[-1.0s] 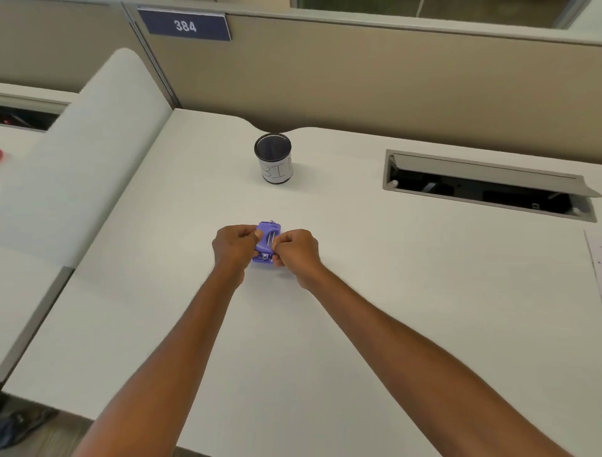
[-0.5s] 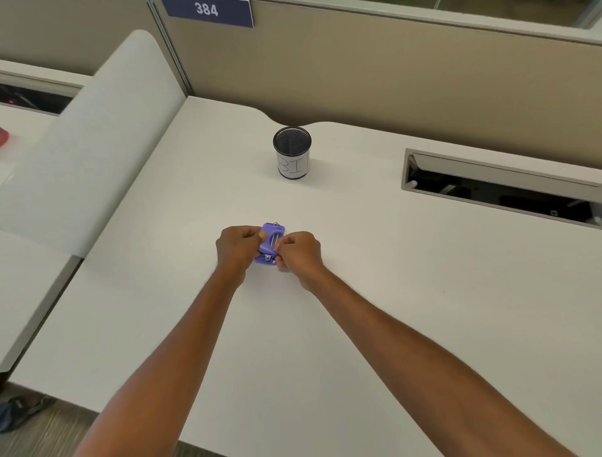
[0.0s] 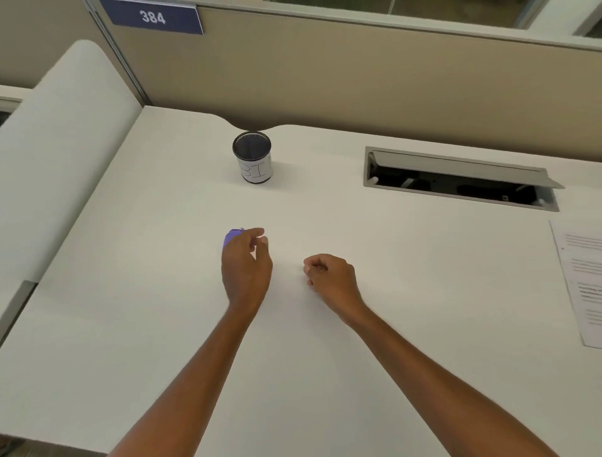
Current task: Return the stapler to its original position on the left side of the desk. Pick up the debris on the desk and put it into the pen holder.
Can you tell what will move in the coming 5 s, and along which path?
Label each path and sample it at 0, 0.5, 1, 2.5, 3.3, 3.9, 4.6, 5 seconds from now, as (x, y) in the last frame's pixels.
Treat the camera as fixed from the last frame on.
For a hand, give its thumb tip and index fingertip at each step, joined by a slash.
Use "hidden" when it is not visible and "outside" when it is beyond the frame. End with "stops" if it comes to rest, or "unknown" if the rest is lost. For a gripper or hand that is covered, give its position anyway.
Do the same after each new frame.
left hand: (257, 239)/(261, 231) (374, 284)/(378, 270) (390, 283)/(398, 269) (407, 240)/(407, 240) (398, 245)/(394, 250) (396, 249)/(394, 254) (355, 242)/(357, 246) (267, 160)/(270, 174)
right hand: (311, 267)/(305, 270) (415, 310)/(415, 294) (424, 299)/(426, 282) (444, 290)/(438, 280) (431, 271)/(433, 281) (432, 273)/(433, 277) (410, 233)/(410, 236) (308, 166)/(311, 168)

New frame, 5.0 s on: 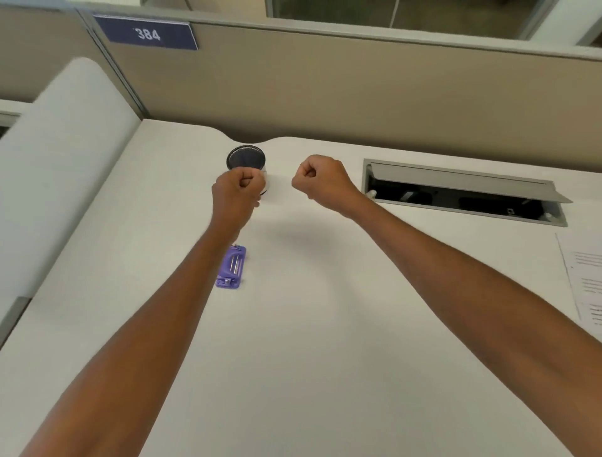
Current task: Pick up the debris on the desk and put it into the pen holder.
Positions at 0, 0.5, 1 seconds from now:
left hand: (258, 177)/(261, 191) (231, 155)/(235, 162) (234, 156)/(236, 161)
right hand: (299, 183)/(303, 185) (256, 155)/(256, 160) (257, 153)/(254, 160)

